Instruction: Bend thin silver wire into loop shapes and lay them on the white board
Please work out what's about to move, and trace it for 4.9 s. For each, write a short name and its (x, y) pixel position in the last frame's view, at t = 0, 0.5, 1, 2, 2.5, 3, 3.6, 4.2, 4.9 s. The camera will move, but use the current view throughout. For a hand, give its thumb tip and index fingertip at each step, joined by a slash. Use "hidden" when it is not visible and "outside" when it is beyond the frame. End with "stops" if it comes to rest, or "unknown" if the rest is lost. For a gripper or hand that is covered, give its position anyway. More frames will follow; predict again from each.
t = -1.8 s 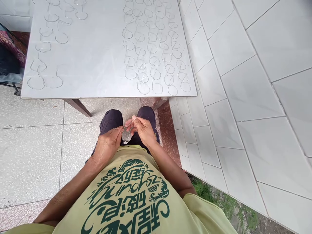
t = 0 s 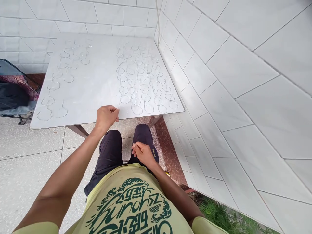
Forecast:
thin silver wire loop: (62, 111) (62, 111) (70, 114) (85, 118) (103, 138) (117, 144) (122, 146) stops
left hand: (120, 109)/(119, 114) (121, 109)/(120, 114) (84, 116)/(72, 109) (85, 129)/(92, 124) (98, 137)/(95, 133) (112, 146)/(116, 141) (117, 144)/(121, 151) (120, 146)/(124, 152) (116, 144)/(120, 146)
right hand: (133, 144)/(132, 150) (136, 147)/(134, 152) (136, 150)/(136, 156) (132, 152)/(132, 158) (127, 137)/(124, 142) (127, 140)/(124, 141) (127, 137)/(126, 143) (124, 142)/(125, 147) (125, 147)/(126, 152)

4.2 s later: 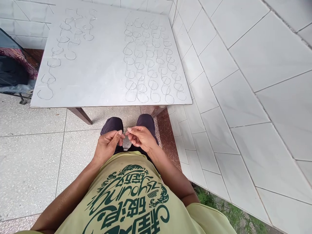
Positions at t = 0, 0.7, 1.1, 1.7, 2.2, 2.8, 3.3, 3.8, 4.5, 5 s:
thin silver wire loop: (125, 135) (125, 133) (124, 132) (126, 135) (129, 138) (132, 139) (132, 139) (134, 137) stops
left hand: (123, 132)/(126, 139) (118, 129)/(122, 132) (122, 134)/(125, 130) (124, 135)/(128, 131) (128, 137)/(127, 146) (128, 141)/(130, 149) (128, 141)/(129, 148) (129, 135)/(131, 140) (127, 128)/(126, 142) (128, 131)/(127, 143)
right hand: (127, 128)/(127, 134) (127, 133)/(127, 139) (127, 134)/(128, 140) (128, 133)/(131, 140) (133, 127)/(129, 130) (134, 126)/(135, 132) (135, 125)/(138, 133) (138, 121)/(140, 129) (140, 121)/(142, 129) (141, 123)/(142, 130)

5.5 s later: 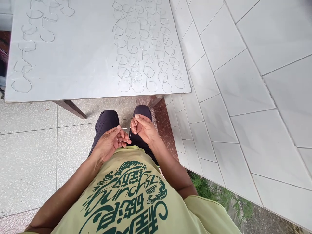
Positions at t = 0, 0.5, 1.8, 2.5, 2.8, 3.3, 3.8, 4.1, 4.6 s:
thin silver wire loop: (127, 132) (125, 128) (119, 119) (120, 128) (122, 132) (121, 132) (123, 133) (124, 132) (124, 135)
left hand: (123, 126)/(122, 137) (119, 125)/(118, 133) (117, 120)/(119, 126) (118, 126)/(119, 126) (119, 130)/(118, 136) (118, 133)/(117, 140) (119, 135)/(117, 144) stops
right hand: (135, 116)/(137, 124) (133, 124)/(137, 122) (128, 125)/(123, 127) (128, 127)/(124, 130) (129, 129)/(121, 129) (125, 131)/(118, 131) (125, 131)/(119, 132) (133, 125)/(130, 118) (125, 131)/(125, 127)

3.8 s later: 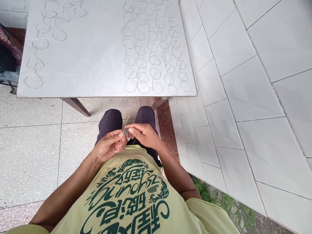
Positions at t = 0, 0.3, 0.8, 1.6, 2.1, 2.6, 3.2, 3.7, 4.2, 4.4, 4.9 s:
thin silver wire loop: (128, 132) (129, 131) (128, 134) (128, 134) (127, 133) (124, 129) (123, 125) (123, 128) (127, 131) (126, 131) (131, 134)
left hand: (124, 134)/(121, 143) (124, 135)/(121, 142) (124, 136)/(121, 142) (123, 135)/(119, 141) (120, 135)/(115, 141) (120, 132)/(118, 138) (122, 128)/(124, 127) (122, 129)/(124, 127) (125, 131)/(128, 131) (124, 130)/(126, 133) (128, 134)/(129, 137)
right hand: (130, 130)/(124, 131) (139, 125)/(135, 118) (130, 130)/(129, 126) (131, 128)/(129, 125) (131, 129)/(126, 128) (131, 132)/(128, 130) (130, 127)/(125, 126) (130, 129)/(123, 128) (131, 128)/(126, 128) (131, 127)/(127, 125) (130, 121)/(129, 124)

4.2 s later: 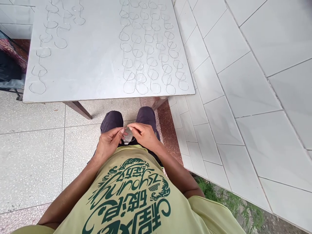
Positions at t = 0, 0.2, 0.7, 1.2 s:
right hand: (131, 128)/(126, 128) (131, 127)/(127, 126) (130, 121)/(128, 124) (130, 117)/(128, 123)

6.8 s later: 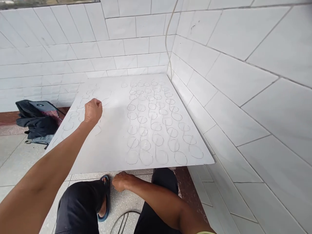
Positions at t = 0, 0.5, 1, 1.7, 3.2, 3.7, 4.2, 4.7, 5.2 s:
thin curved silver wire: (103, 104) (105, 124) (107, 135) (121, 134) (113, 141) (112, 141) (117, 138) (114, 143) (114, 142)
left hand: (102, 104)/(102, 106) (104, 131)/(105, 131) (100, 135)/(102, 136) (118, 136)/(118, 141) (108, 138)/(108, 146) (107, 136)/(109, 142) (116, 141)/(118, 147) (111, 138)/(113, 142) (111, 137)/(110, 139)

